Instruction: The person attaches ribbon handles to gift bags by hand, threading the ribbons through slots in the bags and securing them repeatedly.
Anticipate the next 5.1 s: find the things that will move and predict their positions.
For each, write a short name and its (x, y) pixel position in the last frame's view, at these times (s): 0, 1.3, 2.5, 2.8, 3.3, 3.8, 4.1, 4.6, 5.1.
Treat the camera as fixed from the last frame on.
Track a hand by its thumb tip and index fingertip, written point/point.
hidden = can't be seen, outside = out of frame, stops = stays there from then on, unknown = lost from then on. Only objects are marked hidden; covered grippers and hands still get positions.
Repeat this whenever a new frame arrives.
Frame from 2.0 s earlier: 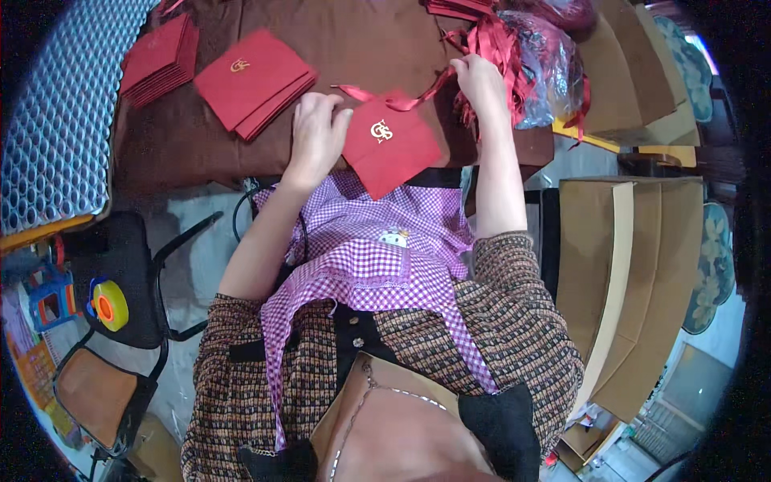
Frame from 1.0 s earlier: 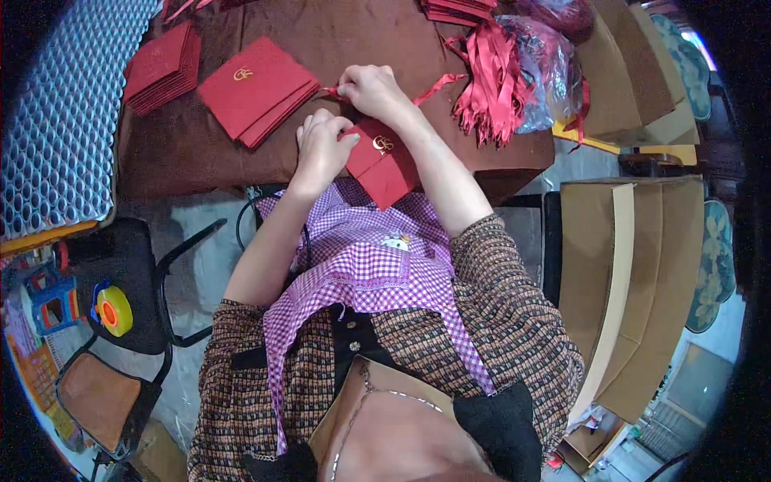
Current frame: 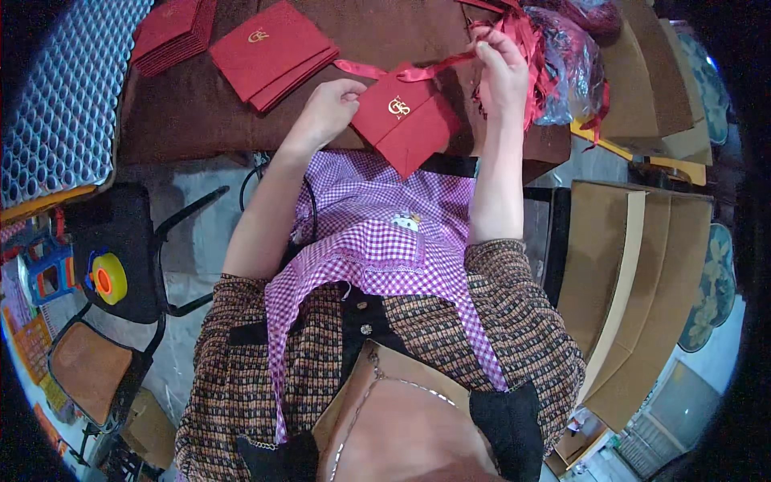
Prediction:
red gift bag with gold logo: (405, 120) (412, 114) (412, 114) (418, 112) (415, 131) (412, 143) (404, 150) (424, 128) (410, 144)
red satin ribbon: (416, 74) (413, 74) (414, 74) (418, 76) (396, 102) (404, 132) (388, 123) (426, 99) (419, 122)
left hand: (357, 104)/(364, 92) (363, 101)/(366, 89) (366, 105)/(368, 91) (374, 102)/(374, 90) (381, 108)/(385, 98) (382, 123)/(386, 118) (354, 91)/(360, 92) (369, 97)/(376, 101) (393, 130)/(405, 124)
right hand: (480, 44)/(478, 32) (389, 107)/(394, 99) (384, 103)/(390, 102) (387, 103)/(392, 104) (411, 95)/(401, 87) (408, 114)/(405, 109) (417, 127)/(412, 123) (443, 107)/(440, 98) (438, 92)/(437, 98)

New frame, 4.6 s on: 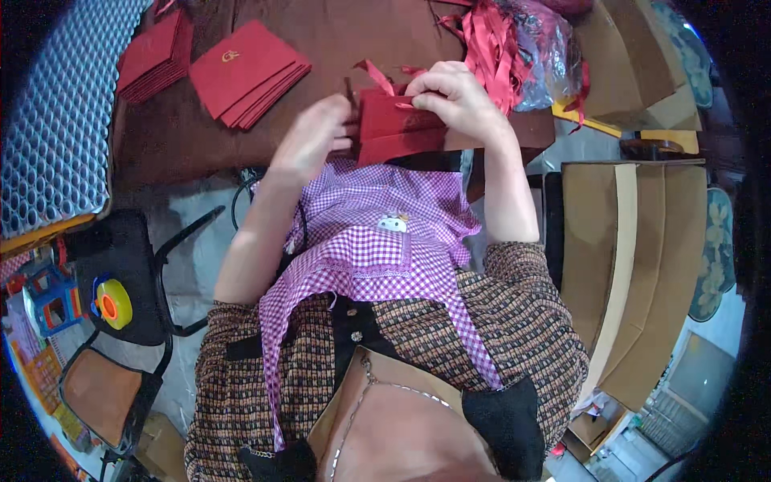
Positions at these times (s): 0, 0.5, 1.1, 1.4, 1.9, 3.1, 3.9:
red gift bag with gold logo: (402, 128) (393, 145) (394, 163) (392, 156) (381, 116) (368, 125) (367, 133)
red satin ribbon: (398, 99) (395, 122) (384, 113) (385, 93) (332, 61) (307, 87) (312, 86)
red satin ribbon: hidden hidden hidden hidden hidden (466, 88) (439, 84)
left hand: (342, 103)/(351, 107) (369, 133)/(381, 126) (374, 140)/(386, 133) (367, 131)/(381, 125) (339, 89)/(349, 80) (337, 109)/(337, 105) (343, 112)/(346, 99)
right hand: (415, 103)/(411, 96) (409, 90)/(411, 96) (383, 93)/(384, 93) (392, 72)/(394, 76) (407, 163)/(402, 120) (470, 78)/(468, 71) (366, 94)/(367, 86)

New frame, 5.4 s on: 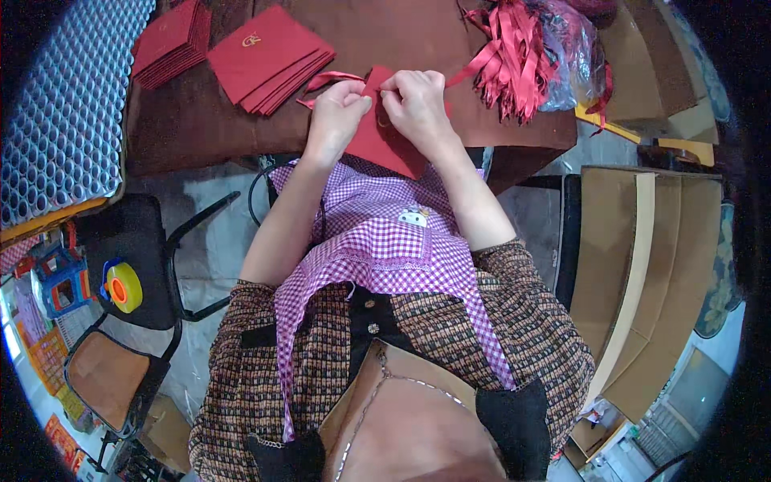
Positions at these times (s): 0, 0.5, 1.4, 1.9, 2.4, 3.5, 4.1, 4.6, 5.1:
red gift bag with gold logo: (393, 125) (393, 135) (398, 143) (399, 147) (410, 151) (397, 135) (402, 126) (411, 111) (414, 103)
red satin ribbon: (330, 77) (332, 78) (342, 82) (346, 83) (370, 83) (352, 70) (354, 63) stops
red satin ribbon: (459, 76) (454, 75) (408, 113) (404, 122) (407, 111) (413, 93) (414, 78) (409, 71) (414, 81)
left hand: (368, 100)/(370, 92) (370, 103)/(371, 87) (380, 112)/(389, 102) (375, 111)/(378, 108) (328, 89)/(336, 89) (352, 124)/(346, 116) (360, 113)/(351, 110) (362, 113)/(366, 98) (365, 113)/(368, 101)
right hand: (386, 90)/(391, 89) (385, 94)/(386, 93) (403, 94)/(398, 88) (401, 104)/(392, 99) (427, 105)/(419, 102) (475, 58)/(480, 60) (471, 41)/(472, 43) (422, 83)/(421, 75) (390, 118)/(399, 113)

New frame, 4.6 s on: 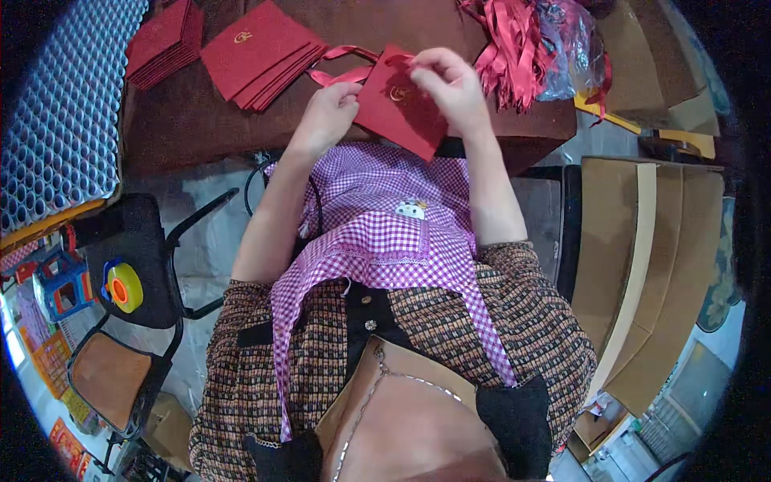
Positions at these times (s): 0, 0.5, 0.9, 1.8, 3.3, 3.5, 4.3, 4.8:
red gift bag with gold logo: (405, 102) (406, 94) (405, 95) (406, 94) (407, 130) (406, 132) (404, 155) (417, 144)
red satin ribbon: (347, 51) (344, 52) (343, 53) (344, 53) (348, 56) (356, 47) (408, 61) (425, 57)
red satin ribbon: (400, 61) (405, 72) (403, 71) (403, 69) (393, 125) (389, 125) (374, 118) (380, 87)
left hand: (355, 106)/(359, 91) (358, 106)/(361, 94) (357, 107)/(358, 94) (358, 105)/(358, 92) (366, 118)/(370, 112) (368, 115)/(371, 113) (335, 78)/(345, 77) (320, 80)/(333, 81)
right hand: (414, 73)/(413, 65) (383, 110)/(392, 105) (380, 109)/(389, 104) (381, 105)/(390, 100) (391, 100)/(389, 96) (397, 105)/(394, 102) (412, 141)/(409, 136) (419, 104)/(416, 98)

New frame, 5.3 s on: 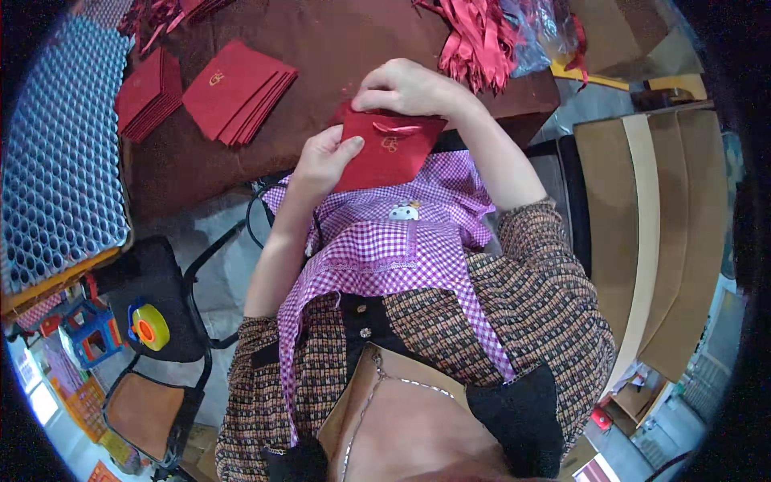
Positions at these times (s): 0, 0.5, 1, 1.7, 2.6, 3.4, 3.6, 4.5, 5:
red gift bag with gold logo: (381, 149) (374, 141) (381, 138) (353, 103) outside outside stops
red gift bag with gold logo: (233, 88) (233, 88) (233, 88) (233, 88) (233, 88) (232, 99) (234, 97) (382, 116) (380, 123)
red satin ribbon: (403, 69) (416, 77) (399, 73) (376, 45) hidden hidden hidden hidden hidden
red satin ribbon: (395, 128) (369, 106) (367, 101) (340, 69) outside outside outside hidden hidden
red satin ribbon: hidden hidden hidden hidden hidden hidden (458, 67) (437, 38) (425, 52)
left hand: (360, 139)/(368, 129) (333, 132)/(347, 119) (337, 132)/(350, 118) (311, 103)/(330, 91) (338, 127)/(337, 115) (212, 83)/(191, 82) (207, 79)/(190, 80) (355, 94)/(354, 87) (355, 99)/(355, 83)
right hand: (360, 100)/(367, 101) (410, 48)/(416, 59) (394, 65)/(393, 73) (406, 136)/(366, 117) (361, 9)/outside (477, 84)/(475, 70) (466, 75)/(461, 61) (398, 67)/(390, 61) (377, 87)/(380, 81)

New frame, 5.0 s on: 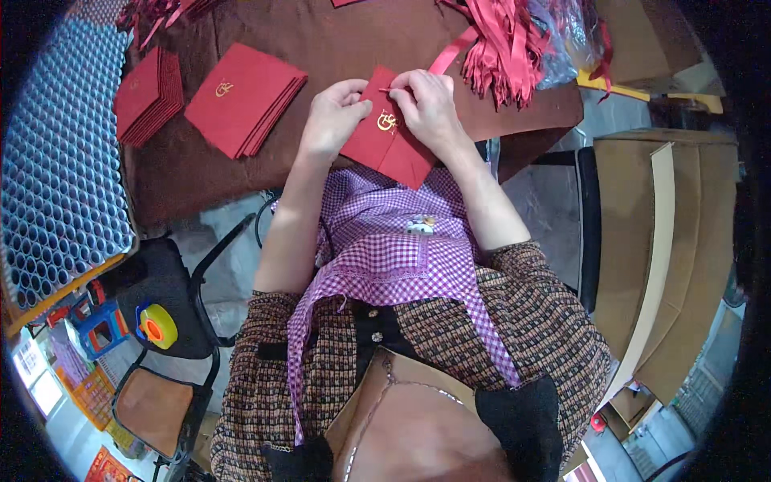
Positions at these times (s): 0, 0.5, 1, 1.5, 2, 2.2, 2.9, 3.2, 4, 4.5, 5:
red gift bag with gold logo: (395, 129) (396, 128) (395, 128) (398, 127) (400, 130) (399, 132) (393, 134) (396, 139) (390, 144) (392, 142) (403, 135)
red satin ribbon: (447, 57) (448, 55) (447, 57) (448, 56) (447, 58) (445, 65) (398, 103) (395, 109) (377, 96) (378, 94) (402, 97)
left hand: (369, 104)/(370, 86) (370, 103)/(371, 85) (372, 103)/(372, 85) (373, 105)/(370, 85) (369, 105)/(369, 87) (369, 103)/(369, 86) (362, 101)/(371, 91) (366, 103)/(370, 97) (309, 84)/(319, 83) (290, 93)/(299, 86) (354, 133)/(346, 121)
right hand: (394, 92)/(397, 86) (390, 90)/(393, 85) (391, 91)/(391, 86) (387, 91)/(390, 87) (382, 93)/(383, 89) (378, 95)/(378, 91) (390, 85)/(378, 76) (386, 93)/(378, 85) (405, 92)/(402, 87) (406, 89)/(404, 85) (407, 63)/(406, 54)

